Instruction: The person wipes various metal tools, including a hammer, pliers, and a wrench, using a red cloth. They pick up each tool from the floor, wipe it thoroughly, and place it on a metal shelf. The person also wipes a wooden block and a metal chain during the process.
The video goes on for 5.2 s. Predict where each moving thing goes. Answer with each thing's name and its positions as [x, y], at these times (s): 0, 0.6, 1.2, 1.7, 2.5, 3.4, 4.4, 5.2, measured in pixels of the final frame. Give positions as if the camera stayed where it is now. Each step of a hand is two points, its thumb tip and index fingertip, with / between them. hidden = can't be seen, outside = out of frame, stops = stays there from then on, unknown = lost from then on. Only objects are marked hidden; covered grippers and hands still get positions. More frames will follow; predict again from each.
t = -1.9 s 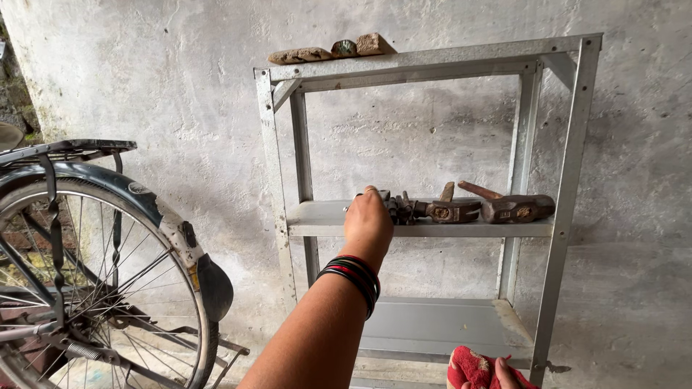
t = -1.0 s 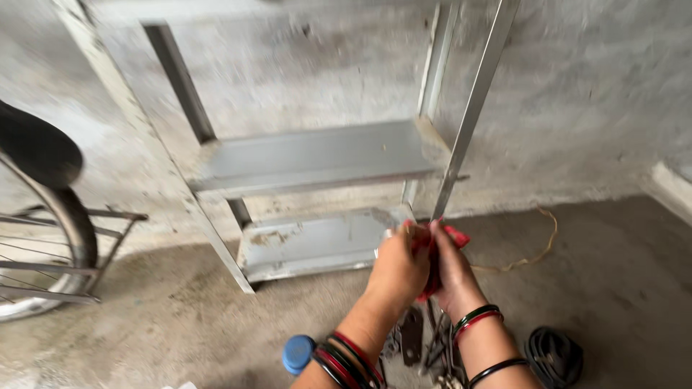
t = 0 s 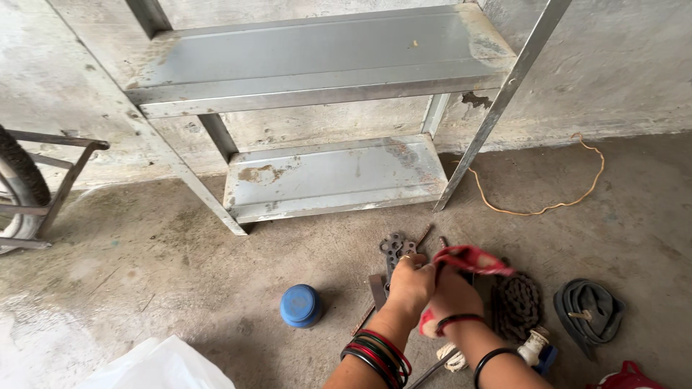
red patterned cloth: [467, 263] [428, 229] [434, 192] [498, 222] [427, 187] [456, 210] [449, 214] [466, 162]
flat rusty metal plate with two holes: hidden [400, 222] [421, 227] [441, 231] hidden [449, 215] [441, 125] hidden
left hand: [431, 263]/[422, 257] [386, 210]/[413, 215] [408, 202]/[443, 205] [437, 210]/[447, 222] [396, 187]/[436, 190] [441, 203]/[439, 198] [435, 98]/[437, 75] unknown
right hand: [433, 279]/[440, 281] [444, 203]/[431, 205] [420, 208]/[434, 182] [530, 192]/[512, 189] [409, 224]/[421, 193] [471, 180]/[450, 188] [442, 200]/[435, 180] unknown

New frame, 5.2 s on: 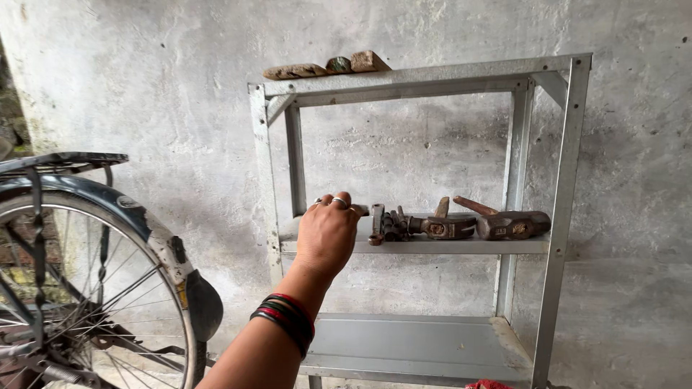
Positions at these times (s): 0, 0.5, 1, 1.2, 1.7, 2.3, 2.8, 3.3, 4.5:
left hand: [352, 214]/[360, 212] [351, 236]/[357, 237] [465, 373]/[475, 362] outside outside outside outside outside [367, 227]/[368, 228]

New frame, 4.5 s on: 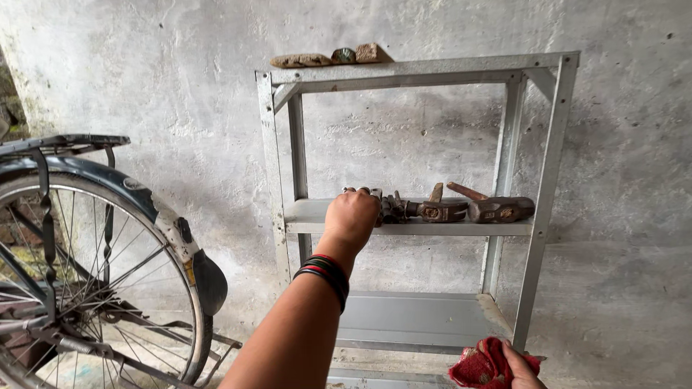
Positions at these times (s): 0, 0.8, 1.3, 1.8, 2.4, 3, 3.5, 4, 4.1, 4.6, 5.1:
red patterned cloth: [484, 366] outside outside outside outside outside outside outside outside outside outside
left hand: [365, 212]/[366, 213] [481, 364]/[493, 355] outside outside outside outside/[423, 383] outside outside outside outside outside
right hand: [507, 339]/[490, 338] [519, 388]/[499, 388] outside outside outside outside outside outside outside outside outside

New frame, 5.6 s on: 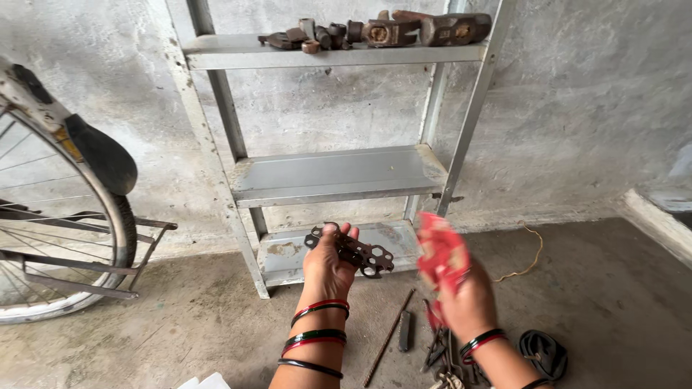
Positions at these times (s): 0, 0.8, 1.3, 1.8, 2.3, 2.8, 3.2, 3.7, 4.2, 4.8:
red patterned cloth: [440, 259] [417, 301] [429, 269] [445, 274] [421, 308] [422, 228] [421, 274] [394, 237] [447, 273] [433, 299]
bunch of flat multi-hole spanners: [349, 250] [387, 221] [393, 210] [379, 219] [381, 219] [381, 236] [371, 243] [374, 246] [377, 250] [384, 247]
left hand: [329, 231]/[334, 227] [404, 232]/[412, 246] [401, 226]/[410, 227] [374, 205]/[383, 197] [376, 212]/[385, 206] [384, 224]/[381, 209] [371, 227]/[368, 213] [361, 217]/[399, 211] [331, 209]/[366, 205] [335, 210]/[379, 204]
right hand: [439, 268]/[436, 247] [418, 248]/[408, 253] [422, 239]/[413, 236] [430, 228]/[433, 255] [400, 258]/[395, 256] [416, 250]/[417, 237] [424, 243]/[413, 241] [385, 259]/[383, 253] [462, 235]/[446, 241] [420, 242]/[415, 252]

